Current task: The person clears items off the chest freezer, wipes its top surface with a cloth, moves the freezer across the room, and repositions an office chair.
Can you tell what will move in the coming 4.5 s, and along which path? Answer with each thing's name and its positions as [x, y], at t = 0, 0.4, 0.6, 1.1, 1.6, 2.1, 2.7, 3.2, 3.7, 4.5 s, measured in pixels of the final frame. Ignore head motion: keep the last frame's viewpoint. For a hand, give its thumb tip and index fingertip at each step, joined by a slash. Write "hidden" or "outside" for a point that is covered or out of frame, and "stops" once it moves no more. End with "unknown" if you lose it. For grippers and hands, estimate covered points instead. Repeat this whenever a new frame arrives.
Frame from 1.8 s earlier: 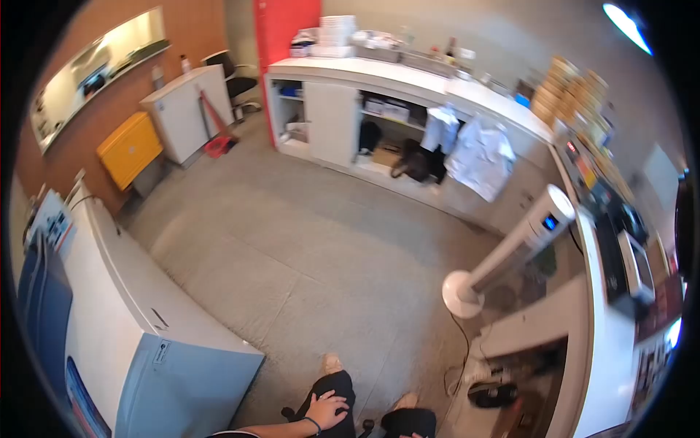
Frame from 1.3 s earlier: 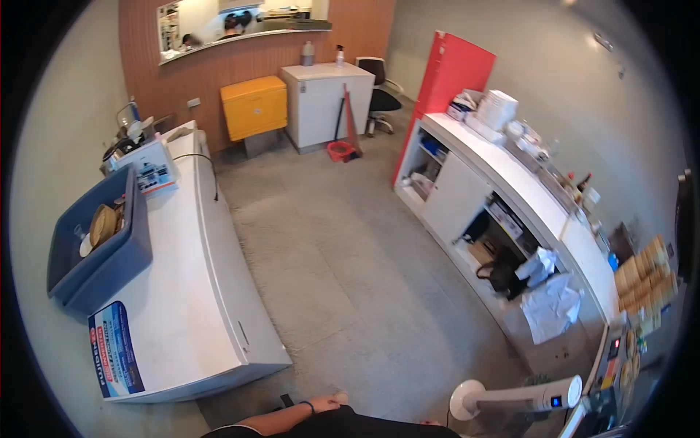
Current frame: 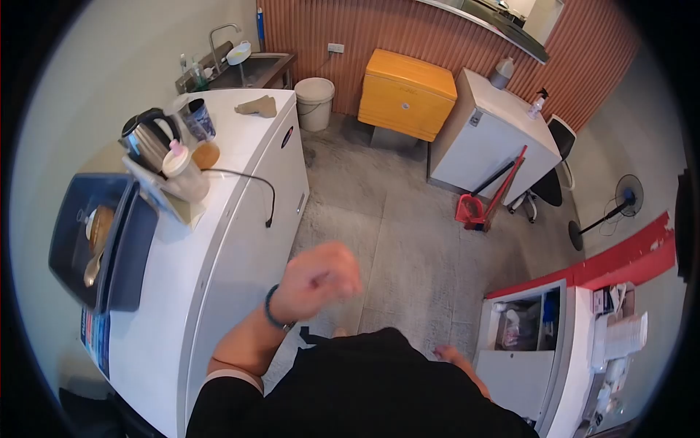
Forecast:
left hand: [354, 292]/[359, 282] [449, 58]/[461, 56] [442, 31]/[451, 28] outside [361, 26]/[362, 25] [330, 32]/[327, 30] [271, 52]/[264, 50] [262, 70]/[244, 66] [208, 88]/[185, 98] [155, 192]/[140, 205]
right hand: [436, 348]/[434, 347] [448, 284]/[447, 283] [450, 216]/[451, 220] [419, 172]/[419, 173] [406, 114]/[405, 115] [340, 54]/[331, 57] [315, 77]/[305, 85] [332, 85]/[325, 88] [407, 145]/[407, 149] [241, 129]/[222, 120]

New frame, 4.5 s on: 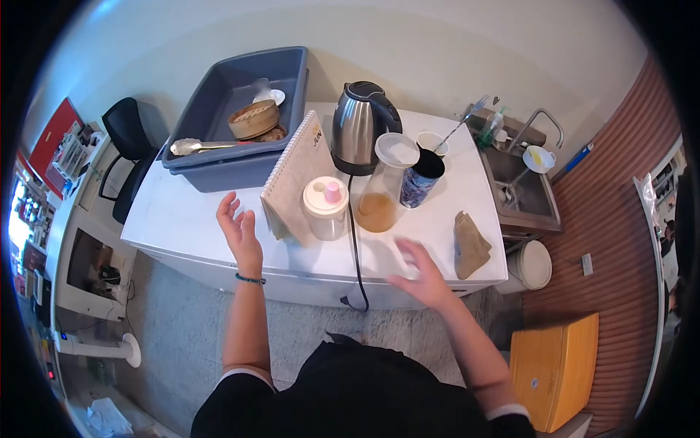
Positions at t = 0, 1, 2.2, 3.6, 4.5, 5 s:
clear carafe with amber liquid: [385, 186] [385, 186] [493, 297] hidden hidden hidden
left hand: [249, 211]/[231, 196] [313, 260]/[280, 225] [358, 307]/[355, 283] outside outside/[551, 436] outside/[553, 431]
right hand: [391, 280]/[400, 241] [346, 250]/[370, 202] [490, 310]/[517, 295] unknown

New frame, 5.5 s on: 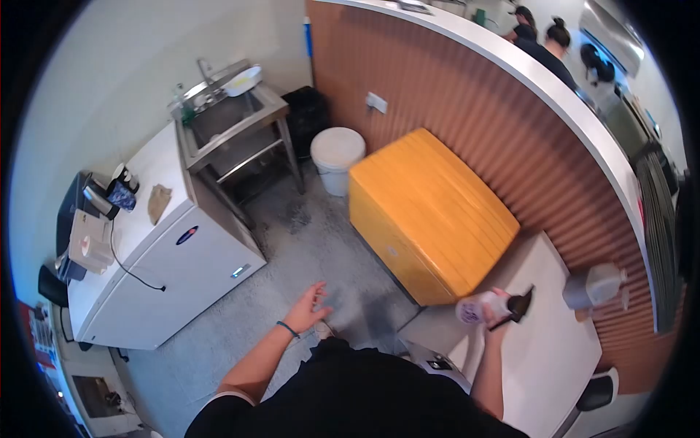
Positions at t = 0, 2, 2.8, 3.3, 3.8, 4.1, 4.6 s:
white spray bottle with black trigger: [490, 309] hidden hidden hidden hidden [281, 158] [281, 158]
blue patterned tumbler: [121, 196] [121, 196] [118, 192] [118, 207] [136, 185] [181, 159] [356, 196]
black paper cup with long bar spoon: [126, 177] [126, 177] [126, 177] [118, 176] [168, 137] [254, 153] [429, 265]
left hand: [329, 312]/[324, 285] [209, 241]/[208, 245] [121, 189]/[105, 196] [121, 203]/[106, 209] [139, 181]/[133, 177] [181, 165]/[179, 149] [355, 215]/[362, 181]
right hand: [486, 304]/[497, 291] [275, 181]/[279, 185] [117, 179]/[115, 162] [119, 179]/[119, 174] [165, 145]/[166, 137] [244, 166]/[249, 160] [416, 281]/[430, 283]

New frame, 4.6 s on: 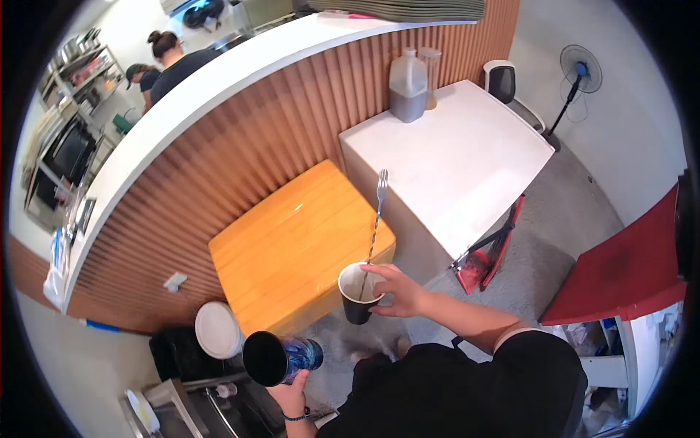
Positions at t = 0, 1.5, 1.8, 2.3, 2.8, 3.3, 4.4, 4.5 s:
blue patterned tumbler: [281, 357] [403, 215] [400, 225] [392, 198] [393, 202] [390, 203] [448, 93] [448, 93]
black paper cup with long bar spoon: [360, 291] [406, 118] [406, 122] [458, 91] [438, 78] stops
left hand: [305, 370]/[267, 354] [442, 201]/[402, 200] [434, 212]/[392, 219] [423, 191]/[383, 192] [418, 199]/[382, 197] [422, 196]/[381, 193] [433, 214]/[398, 212] [435, 223]/[399, 225]
right hand: [376, 310]/[380, 297] [422, 126]/[421, 119] [423, 126]/[422, 119] [463, 95]/[466, 89] [441, 81]/[439, 71] [445, 81]/[446, 64] [451, 115]/[457, 99] [454, 120]/[461, 109]

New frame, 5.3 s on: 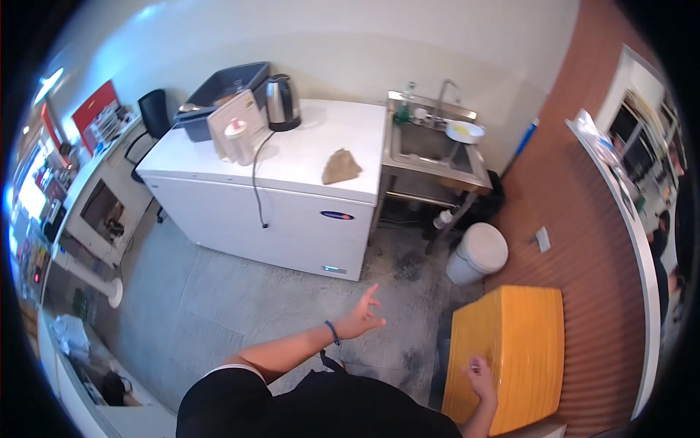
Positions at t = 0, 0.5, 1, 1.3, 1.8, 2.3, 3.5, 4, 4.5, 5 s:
steel electric kettle with base and cord: [282, 103] [282, 103] [282, 103] [281, 104] [303, 114] [302, 121] [531, 433] outside stops
left hand: [383, 325]/[376, 287] [319, 223]/[307, 206] [260, 173]/[256, 174] [274, 166]/[273, 166] [280, 141]/[284, 145] [276, 125]/[286, 127] [520, 387]/[523, 398] outside [565, 437]/outside outside
right hand: [464, 369]/[471, 359] [454, 262]/[457, 255] [319, 138]/[322, 129] [283, 91]/[297, 88] [305, 99]/[312, 103] [316, 110]/[321, 113] outside unknown

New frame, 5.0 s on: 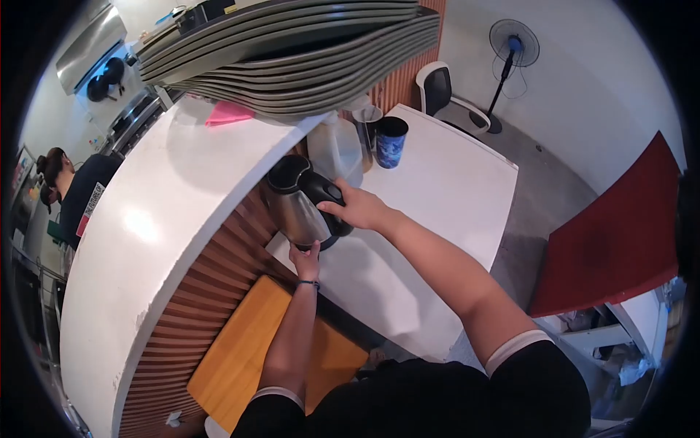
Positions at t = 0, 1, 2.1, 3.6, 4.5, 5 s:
left hand: [316, 243]/[301, 233] [315, 296]/[306, 292] [278, 273]/[282, 280] outside unknown
right hand: [322, 207]/[337, 190] [440, 321]/[436, 313] [450, 314]/[450, 309] [443, 410]/[437, 409] outside unknown

